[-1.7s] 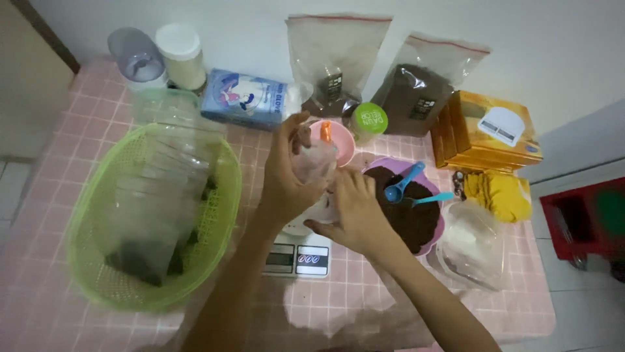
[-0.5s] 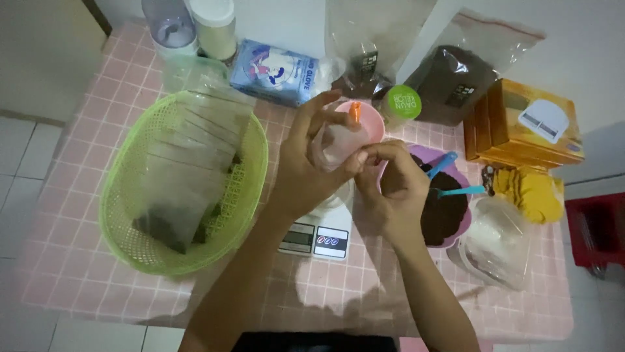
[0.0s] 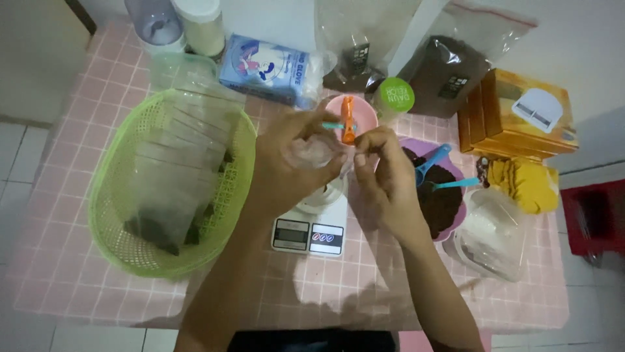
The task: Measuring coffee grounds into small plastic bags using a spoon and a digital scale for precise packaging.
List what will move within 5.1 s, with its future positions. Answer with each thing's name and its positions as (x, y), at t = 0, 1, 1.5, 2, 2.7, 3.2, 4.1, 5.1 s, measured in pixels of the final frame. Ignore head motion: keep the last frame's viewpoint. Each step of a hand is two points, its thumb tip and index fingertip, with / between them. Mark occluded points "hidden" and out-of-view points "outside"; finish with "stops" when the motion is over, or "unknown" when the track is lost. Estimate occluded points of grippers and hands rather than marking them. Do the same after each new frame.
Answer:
small clear zip bag with coffee grounds: (318, 156) (318, 170) (337, 173) (325, 171) (299, 177) (245, 210) (169, 202) (173, 212)
left hand: (351, 161)/(336, 116) (336, 169)/(342, 141) (307, 172)/(307, 151) (282, 159)/(281, 155) (278, 169)/(285, 161) (211, 211)/(213, 209) (107, 183)/(109, 166) (273, 175)/(284, 147)
right hand: (360, 154)/(360, 154) (342, 168)/(340, 166) (379, 162)/(373, 164) (361, 155)/(361, 155) (291, 178)/(289, 154) (246, 216)/(238, 197) (232, 195)/(249, 174) (319, 240)/(333, 244)

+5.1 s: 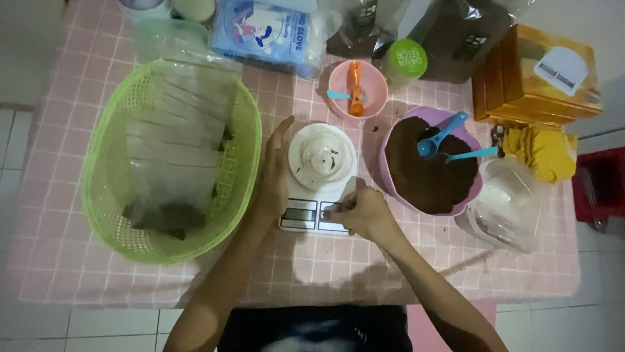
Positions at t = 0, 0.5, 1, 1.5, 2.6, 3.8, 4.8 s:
blue measuring scoop: (441, 135) (441, 135) (447, 133) (454, 149) (446, 151) (436, 117) (392, 141)
left hand: (277, 151)/(286, 120) (276, 119)/(298, 111) (271, 119)/(297, 113) (271, 121)/(294, 119) (274, 121)/(296, 123) (276, 121)/(297, 126) (277, 122)/(297, 129)
right hand: (327, 217)/(341, 221) (405, 180)/(407, 178) (455, 127)/(462, 111) (453, 152)/(456, 144) (424, 163)/(423, 156) (435, 107)/(434, 95) (406, 156)/(408, 146)

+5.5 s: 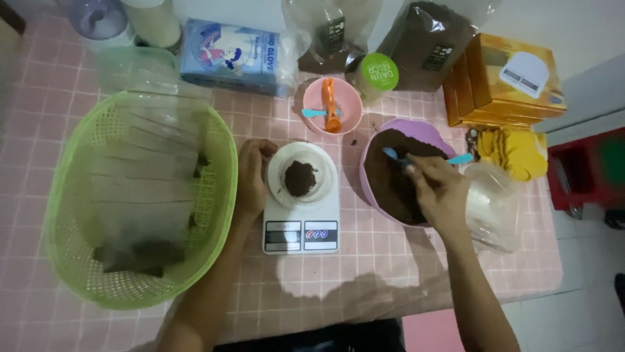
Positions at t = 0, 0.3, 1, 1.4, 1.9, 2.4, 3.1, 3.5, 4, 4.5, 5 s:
blue measuring scoop: (402, 160) (392, 177) (417, 159) (409, 160) (323, 179) (367, 169) (424, 181) (419, 164) (421, 167) (421, 164) (336, 174)
right hand: (407, 166)/(406, 160) (390, 189)/(388, 182) (439, 151)/(434, 158) (437, 156)/(432, 157) (335, 200)/(330, 192) (397, 178)/(396, 170) (458, 171)/(443, 174) (434, 158)/(436, 150) (432, 157)/(429, 161) (455, 153)/(440, 168) (361, 192)/(355, 185)

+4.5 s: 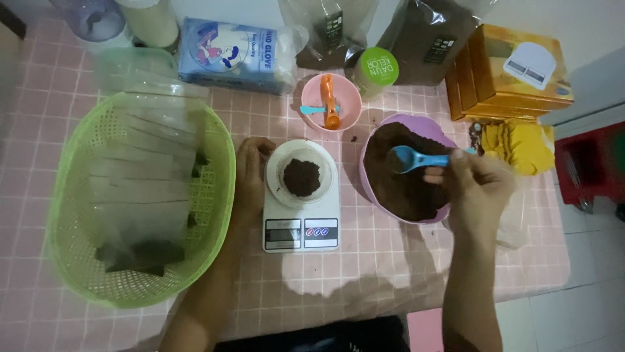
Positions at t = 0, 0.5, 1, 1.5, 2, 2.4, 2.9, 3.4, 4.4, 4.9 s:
blue measuring scoop: (420, 159) (333, 171) (431, 152) (427, 156) (405, 172) (416, 168) (359, 163) (383, 160) (402, 171) (413, 168)
right hand: (454, 147)/(439, 163) (358, 188)/(352, 182) (475, 144)/(465, 144) (463, 147)/(455, 146) (425, 166)/(428, 161) (432, 158)/(434, 157) (386, 166)/(386, 158) (410, 165)/(410, 160) (424, 168)/(425, 164) (443, 163)/(441, 163)

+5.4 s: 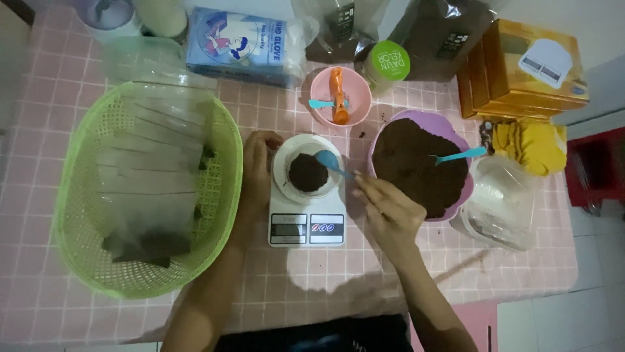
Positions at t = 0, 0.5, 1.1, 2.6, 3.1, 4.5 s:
blue measuring scoop: (338, 168) (441, 154) (460, 160) (425, 130) stops
turquoise plastic spoon: (461, 155) (461, 155) (461, 155) (465, 160) (469, 158) (346, 168)
left hand: (258, 139)/(280, 145) (260, 141)/(279, 144) (259, 141)/(279, 143) (268, 139)/(284, 130) (262, 142)/(280, 131) (267, 143)/(278, 136)
right hand: (352, 194)/(352, 183) (480, 166)/(476, 155) (501, 162)/(497, 156) (473, 165)/(473, 150) (471, 160)/(470, 155) (362, 174)/(361, 169)

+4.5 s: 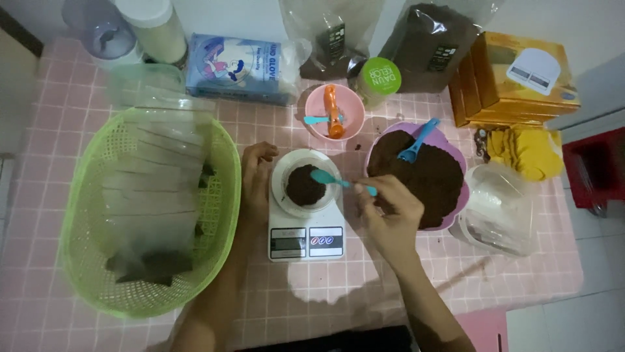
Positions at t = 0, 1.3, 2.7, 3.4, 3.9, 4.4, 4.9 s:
turquoise plastic spoon: (341, 182) (444, 177) (444, 177) (444, 177) (444, 177) (440, 181) (406, 197)
small empty clear zip bag: hidden (493, 219) (335, 217) (316, 240) (303, 217) (287, 206) (279, 196)
left hand: (264, 160)/(275, 153) (297, 196)/(305, 181) (344, 224)/(326, 181) (325, 280)/(315, 218) (324, 234)/(312, 187) (309, 216)/(288, 177) (302, 205)/(277, 173)
right hand: (357, 187)/(355, 182) (499, 220)/(495, 215) (357, 207)/(358, 207) (360, 236)/(348, 239) (435, 169)/(435, 162) (443, 181)/(442, 176) (428, 204)/(426, 198)

